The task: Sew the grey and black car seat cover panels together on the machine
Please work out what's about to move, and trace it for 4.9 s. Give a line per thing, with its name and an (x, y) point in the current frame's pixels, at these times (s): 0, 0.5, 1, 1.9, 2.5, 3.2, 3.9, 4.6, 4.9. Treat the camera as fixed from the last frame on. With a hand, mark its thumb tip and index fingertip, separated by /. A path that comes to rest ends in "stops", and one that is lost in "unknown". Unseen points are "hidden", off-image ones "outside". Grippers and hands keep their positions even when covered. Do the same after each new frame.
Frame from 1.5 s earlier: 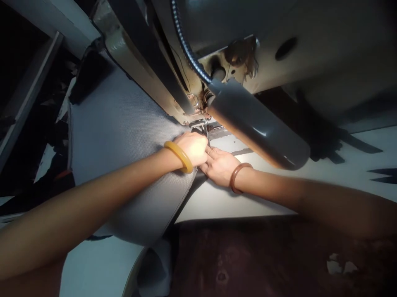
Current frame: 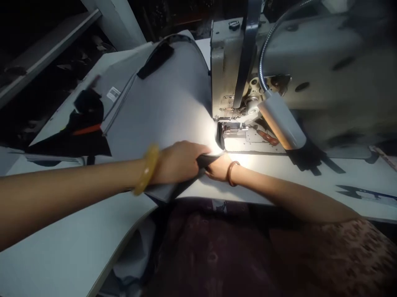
grey and black car seat cover panels: (163, 116) (162, 124) (162, 126) (163, 120) (164, 117) (163, 121) (168, 118) (162, 124) (165, 122)
left hand: (192, 161)/(212, 157) (181, 177)/(204, 163) (223, 152)/(219, 156) (215, 158)/(209, 154) (215, 155)/(214, 156) (219, 156)/(221, 149) (212, 187)/(224, 165) (216, 151)/(217, 148) (214, 156)/(215, 153)
right hand: (204, 167)/(201, 159) (214, 173)/(204, 167) (211, 170)/(211, 170) (213, 165)/(210, 165) (213, 168)/(207, 164) (217, 163)/(212, 160) (219, 162)/(216, 164) (209, 181)/(205, 174) (212, 180)/(205, 176)

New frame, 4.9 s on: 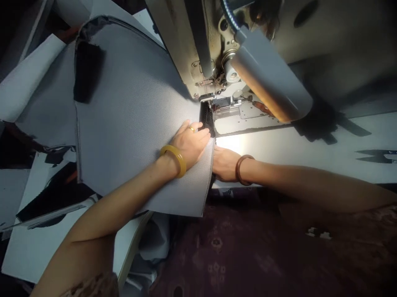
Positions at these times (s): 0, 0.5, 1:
grey and black car seat cover panels: (141, 116) (139, 118) (134, 117)
right hand: (209, 169)/(202, 166) (214, 161)/(210, 162) (215, 151)/(212, 153)

